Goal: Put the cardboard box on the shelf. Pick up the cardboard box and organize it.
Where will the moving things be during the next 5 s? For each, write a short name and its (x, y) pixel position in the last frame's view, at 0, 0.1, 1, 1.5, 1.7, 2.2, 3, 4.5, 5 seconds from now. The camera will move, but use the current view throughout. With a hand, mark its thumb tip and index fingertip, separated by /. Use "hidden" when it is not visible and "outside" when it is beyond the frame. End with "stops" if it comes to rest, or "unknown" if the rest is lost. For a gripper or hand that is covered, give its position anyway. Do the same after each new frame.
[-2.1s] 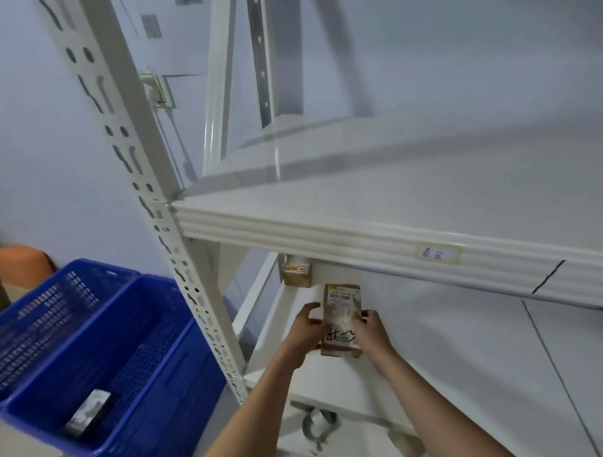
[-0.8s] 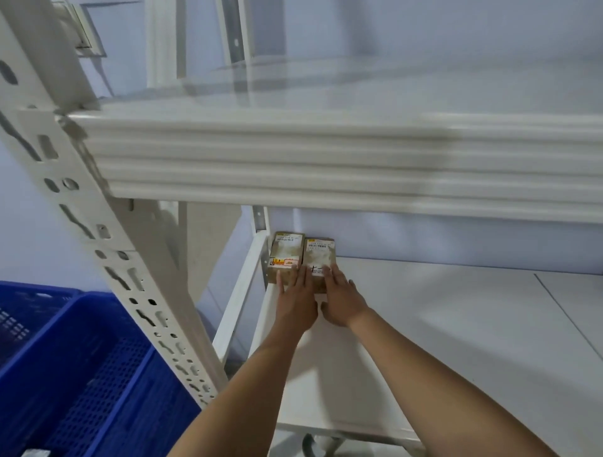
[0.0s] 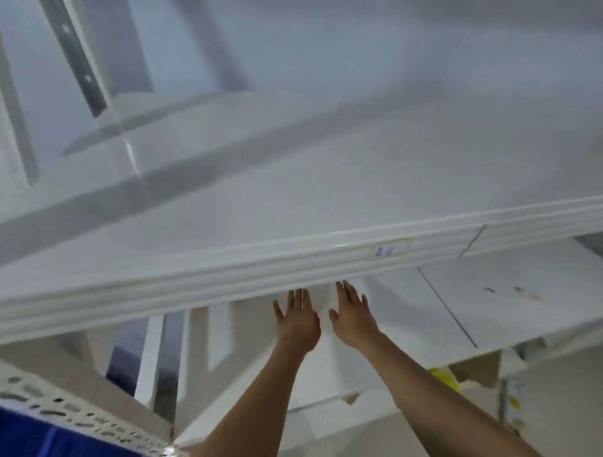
taped brown cardboard box: hidden hidden (508, 241) (508, 241) (508, 241) (501, 240) hidden (522, 296) (529, 287)
left hand: (311, 310)/(301, 287) (340, 308)/(331, 285) (544, 318)/(521, 293) (516, 270)/(494, 256) (505, 262)/(484, 249) (495, 256)/(472, 248) (476, 265)/(454, 259) (513, 292)/(490, 294) (517, 277)/(499, 286)
right hand: (332, 305)/(342, 277) (369, 309)/(379, 282) (571, 323)/(578, 298) (537, 266)/(538, 247) (523, 259)/(520, 240) (494, 253)/(487, 235) (482, 264)/(477, 257) (520, 289)/(510, 290) (530, 273)/(516, 280)

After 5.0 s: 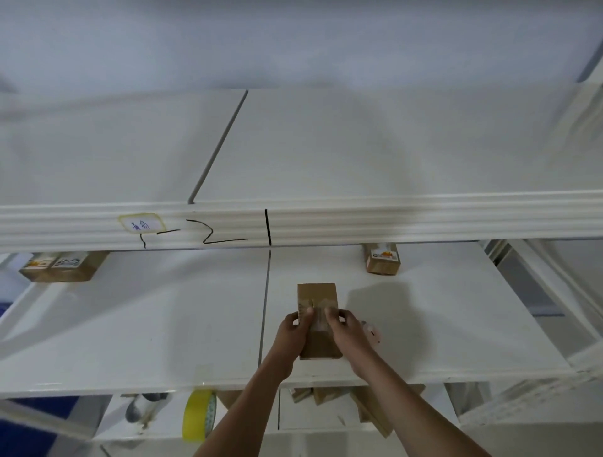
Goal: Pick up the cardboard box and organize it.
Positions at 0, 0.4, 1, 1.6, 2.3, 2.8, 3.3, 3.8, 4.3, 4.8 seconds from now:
taped brown cardboard box: (318, 320) (320, 314) (320, 316) (324, 307) (314, 300) (314, 305) (319, 302) (321, 306) (322, 321) (321, 330)
left hand: (311, 307)/(309, 314) (314, 300)/(312, 309) (314, 289)/(313, 298) (326, 315)/(322, 310) (310, 297)/(311, 301) (309, 293)/(301, 288) (318, 288)/(321, 287) (326, 288)/(315, 284) (315, 306)/(315, 305) (309, 328)/(301, 309)
right hand: (329, 305)/(330, 311) (328, 299)/(330, 305) (328, 286)/(328, 297) (335, 283)/(332, 288) (320, 303)/(324, 306) (334, 287)/(337, 286) (325, 286)/(325, 293) (335, 281)/(333, 295) (329, 299)/(330, 306) (329, 314)/(337, 317)

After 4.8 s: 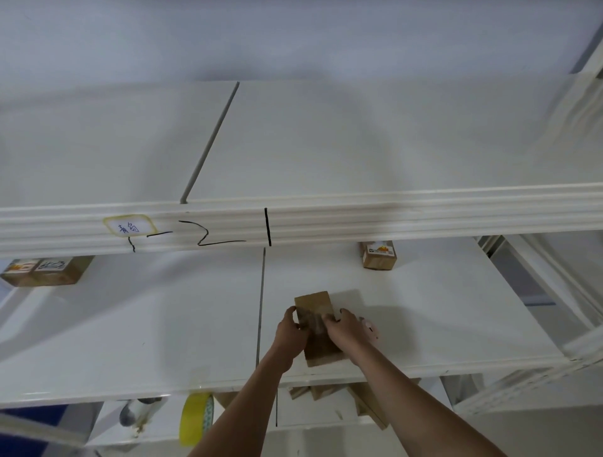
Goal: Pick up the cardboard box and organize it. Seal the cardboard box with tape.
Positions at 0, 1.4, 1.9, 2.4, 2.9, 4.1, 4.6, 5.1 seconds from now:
small pink cutter: (369, 329) hidden (372, 312) (278, 318) (200, 367) (191, 386) (188, 392) (188, 397)
yellow tape roll: (196, 418) (196, 418) (196, 418) (196, 418) (202, 422) (206, 437) (200, 443) outside
left hand: (307, 326)/(298, 306) (286, 322)/(282, 312) (272, 340)/(271, 332) (212, 379)/(200, 379) (192, 402)/(186, 404) (191, 417)/(195, 426) (187, 424)/(193, 424) (184, 441)/(192, 439)
right hand: (327, 311)/(335, 313) (358, 317)/(370, 313) (369, 318)/(376, 318) (276, 315)/(281, 315) (206, 365)/(212, 361) (201, 384)/(205, 379) (198, 388)/(202, 384) (198, 393)/(202, 389)

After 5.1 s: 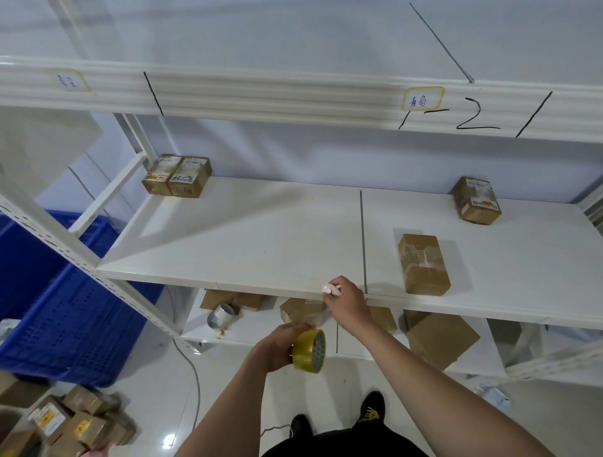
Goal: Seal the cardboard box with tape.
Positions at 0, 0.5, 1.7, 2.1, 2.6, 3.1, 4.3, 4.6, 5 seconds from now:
small pink cutter: (332, 289) (321, 292) (309, 326) (306, 330) (319, 333) (340, 336) (486, 274) (480, 280) (478, 279)
yellow tape roll: (309, 350) (305, 353) (297, 364) (298, 364) (302, 365) (299, 375) (408, 270) (413, 263) (403, 265)
left hand: (315, 327)/(314, 329) (315, 334)/(312, 334) (300, 336)/(306, 341) (301, 337)/(305, 340) (308, 339)/(307, 342) (310, 343)/(305, 354) (417, 243)/(419, 246) (420, 234)/(422, 238) (404, 236)/(417, 242)
right hand: (327, 293)/(328, 290) (316, 294)/(318, 293) (305, 324)/(307, 328) (304, 325)/(306, 327) (318, 331)/(324, 334) (343, 334)/(351, 343) (484, 275)/(487, 289) (475, 279)/(485, 289) (429, 225)/(430, 238)

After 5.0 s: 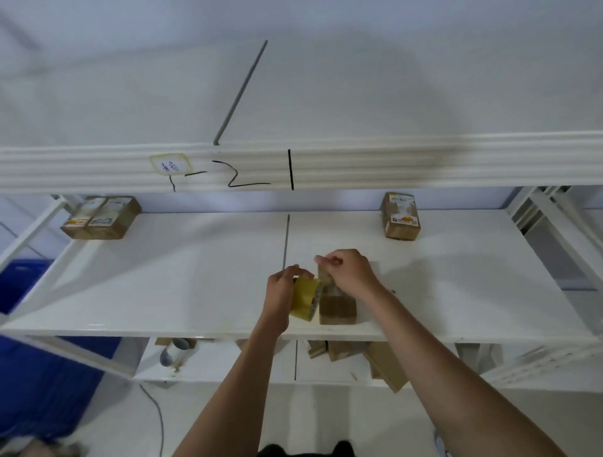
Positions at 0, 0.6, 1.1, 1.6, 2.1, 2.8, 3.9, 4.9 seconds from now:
yellow tape roll: (305, 298) (196, 341) (166, 370) (176, 361) (176, 357) (174, 354) stops
left hand: (296, 269)/(310, 275) (195, 329)/(200, 318) (173, 350)/(174, 345) (178, 335)/(175, 343) (178, 332)/(174, 342) (157, 321)/(153, 338) (219, 347)/(223, 341) (210, 335)/(216, 341)
right hand: (316, 257)/(322, 269) (204, 305)/(200, 310) (184, 330)/(176, 336) (180, 322)/(177, 324) (186, 316)/(182, 313) (227, 296)/(230, 292) (233, 344)/(232, 339) (218, 352)/(216, 351)

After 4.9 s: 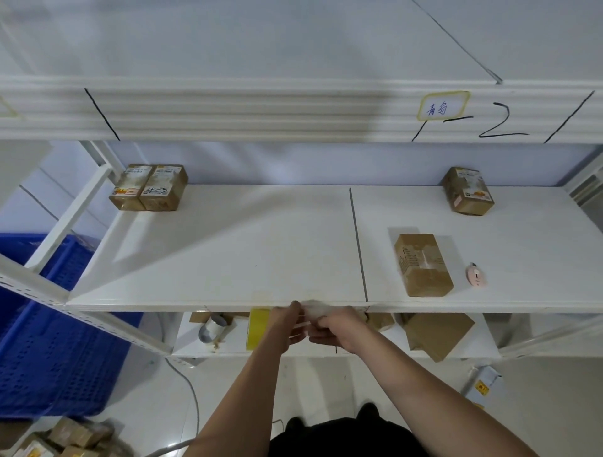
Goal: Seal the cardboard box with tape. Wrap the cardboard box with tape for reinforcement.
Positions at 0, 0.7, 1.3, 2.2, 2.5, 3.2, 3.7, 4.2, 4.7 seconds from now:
strip of clear tape: (313, 313) (304, 301) (378, 273) (447, 254) (446, 256) (432, 255) (428, 256) (425, 258) (420, 263)
left hand: (300, 309)/(306, 314) (302, 302)/(303, 307) (363, 266)/(363, 268) (426, 253)/(426, 252) (424, 251)/(417, 254) (409, 253)/(402, 259) (406, 251)/(400, 259) (402, 255)/(394, 263) (403, 258)/(398, 268)
right hand: (315, 325)/(311, 324) (310, 296)/(310, 296) (393, 287)/(393, 286) (476, 258)/(469, 254) (474, 253)/(471, 252) (457, 252)/(456, 253) (455, 258)/(454, 259) (449, 258)/(451, 260) (444, 263)/(443, 264)

